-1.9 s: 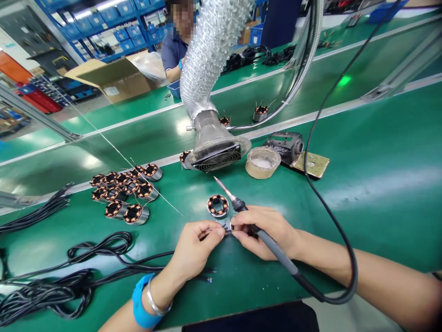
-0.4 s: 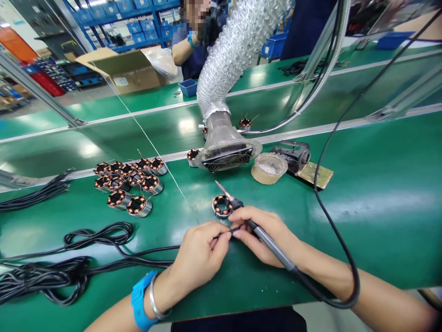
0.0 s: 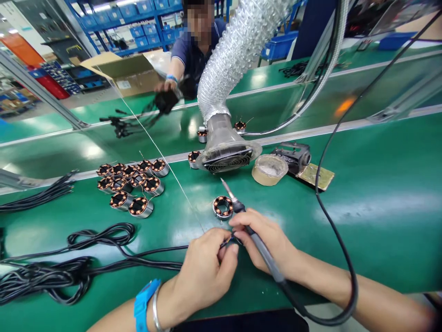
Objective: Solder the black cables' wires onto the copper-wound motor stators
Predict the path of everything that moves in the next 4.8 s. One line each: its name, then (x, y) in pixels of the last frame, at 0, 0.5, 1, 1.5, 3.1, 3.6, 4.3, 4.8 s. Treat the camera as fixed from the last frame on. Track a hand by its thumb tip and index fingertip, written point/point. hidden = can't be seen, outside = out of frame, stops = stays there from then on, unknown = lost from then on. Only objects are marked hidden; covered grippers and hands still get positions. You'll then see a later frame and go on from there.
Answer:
grey soldering iron: (257, 242) (268, 252) (269, 236) (266, 239) (267, 235) (269, 237) stops
copper-wound motor stator: (242, 237) (253, 248) (264, 288) stops
copper-wound motor stator: (223, 207) (223, 207) (244, 226) stops
coiled black cable: (38, 281) (38, 281) (38, 281) (38, 281) (38, 281) (84, 262) (83, 271) (71, 254)
left hand: (233, 249)/(237, 248) (201, 198)/(206, 195) (232, 226)/(228, 229) (234, 214)/(227, 227) (195, 238)/(199, 248) (119, 252)/(108, 260) (174, 272)/(176, 268) (169, 220)/(165, 219)
right hand: (242, 231)/(231, 226) (253, 257)/(248, 240) (247, 238)/(248, 218) (244, 242)/(245, 220) (240, 238)/(244, 216) (241, 242)/(244, 217) (242, 238)/(244, 217) (243, 239)/(246, 216)

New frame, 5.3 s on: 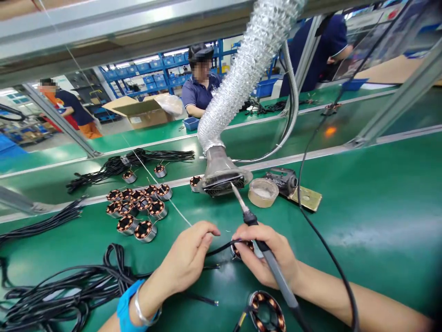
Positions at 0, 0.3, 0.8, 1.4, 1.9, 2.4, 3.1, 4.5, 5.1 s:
grey soldering iron: (266, 253) (267, 252) (251, 262) (249, 253) (251, 252) (250, 255) (252, 245) (292, 247) (277, 276)
copper-wound motor stator: (241, 248) (239, 245) (233, 244) (231, 244) (232, 244) (233, 244) (235, 244) (238, 240) (238, 240)
coiled black cable: (110, 277) (113, 278) (112, 272) (115, 269) (117, 269) (114, 273) (117, 267) (123, 263) (124, 262)
left hand: (213, 237)/(220, 241) (233, 243)/(234, 263) (221, 233)/(222, 247) (230, 249)/(230, 256) (232, 252)/(234, 255) (229, 254)/(233, 255) (229, 235)/(225, 246) (224, 227)/(223, 235) (226, 228)/(223, 236)
right hand: (242, 246)/(240, 239) (246, 248)/(245, 241) (231, 252)/(229, 248) (232, 246)/(223, 239) (232, 240)/(226, 239) (230, 245)/(222, 242) (235, 234)/(227, 234) (261, 238)/(256, 231) (254, 259)/(243, 248)

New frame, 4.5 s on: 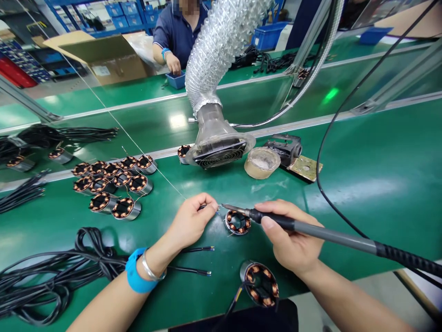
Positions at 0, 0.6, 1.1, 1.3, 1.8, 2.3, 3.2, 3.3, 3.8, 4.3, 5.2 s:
grey soldering iron: (304, 228) (286, 265) (295, 257) (295, 257) (293, 256) (295, 256) (294, 250) (277, 241) (262, 235) (257, 231) (318, 234)
left hand: (218, 204)/(216, 212) (219, 204)/(216, 213) (219, 205)/(217, 213) (219, 205)/(216, 213) (218, 206)/(215, 214) (217, 206)/(215, 213) (219, 205)/(214, 217) (219, 206)/(215, 220) (223, 214)/(219, 225) (219, 213)/(213, 222) (219, 209)/(216, 221)
right hand: (263, 217)/(258, 210) (255, 242)/(244, 232) (263, 238)/(253, 226) (262, 238)/(253, 226) (261, 238)/(251, 228) (263, 238)/(254, 226) (263, 229)/(258, 211) (248, 219)/(237, 211) (238, 216)/(227, 217) (233, 219)/(225, 209) (281, 225)/(271, 214)

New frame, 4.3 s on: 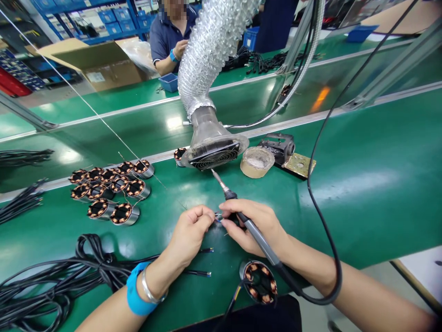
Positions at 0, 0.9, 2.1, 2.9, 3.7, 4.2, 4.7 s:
grey soldering iron: (253, 230) (310, 230) (312, 259) (297, 246) (259, 246) (260, 245) (258, 237)
left hand: (216, 214)/(211, 223) (216, 210)/(214, 222) (216, 210)/(215, 223) (216, 210)/(215, 224) (221, 214)/(216, 228) (225, 211)/(214, 223) (220, 211)/(215, 225)
right hand: (230, 219)/(221, 210) (275, 223)/(266, 213) (279, 246)/(265, 231) (265, 228)/(263, 209) (237, 225)/(228, 223) (236, 228)/(230, 222) (238, 217)/(231, 213)

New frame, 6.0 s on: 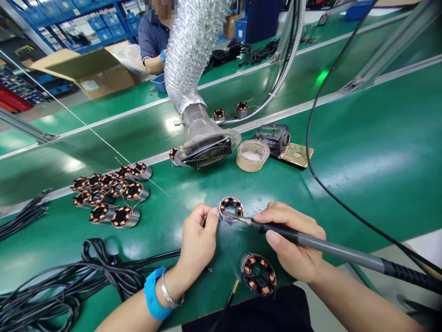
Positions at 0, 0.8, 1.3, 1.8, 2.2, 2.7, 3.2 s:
grey soldering iron: (305, 240) (311, 246) (304, 250) (312, 248) (319, 241) (308, 199) (249, 223)
right hand: (270, 232)/(258, 222) (276, 236)/(264, 224) (270, 241)/(256, 231) (276, 238)/(264, 226) (283, 230)/(272, 216) (280, 185)/(279, 170) (230, 211)/(220, 213)

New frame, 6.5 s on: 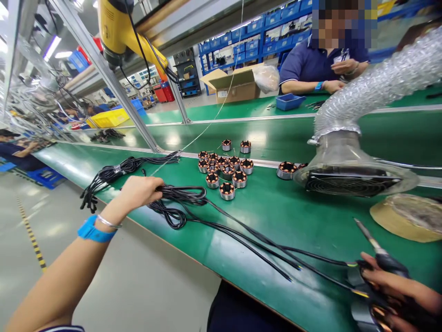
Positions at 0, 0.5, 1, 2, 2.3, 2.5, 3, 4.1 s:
grey soldering iron: hidden (297, 167) (276, 122) (382, 201) (397, 264) (391, 275) (343, 267) (355, 270)
copper-wound motor stator: hidden (274, 174) (273, 136) stops
copper-wound motor stator: hidden (280, 159) (274, 130) (281, 130) stops
coiled black cable: (173, 195) (176, 126) (222, 126) (227, 127) stops
coiled black cable: (180, 196) (184, 123) (229, 123) (235, 125) stops
copper-wound motor stator: hidden hidden hidden (222, 133) (283, 215) (303, 232) (313, 247) (332, 257)
copper-wound motor stator: hidden hidden hidden (230, 140) (293, 194) (328, 215) stops
coiled black cable: (173, 217) (173, 217) (173, 217) (173, 217) (173, 217) (173, 217) (173, 217) (164, 208)
left hand: (160, 191)/(160, 189) (168, 126)/(162, 124) (214, 131)/(211, 128) (227, 137)/(219, 137) (281, 205)/(278, 203) (311, 221)/(318, 213) (304, 231)/(300, 233) (319, 266)/(302, 261)

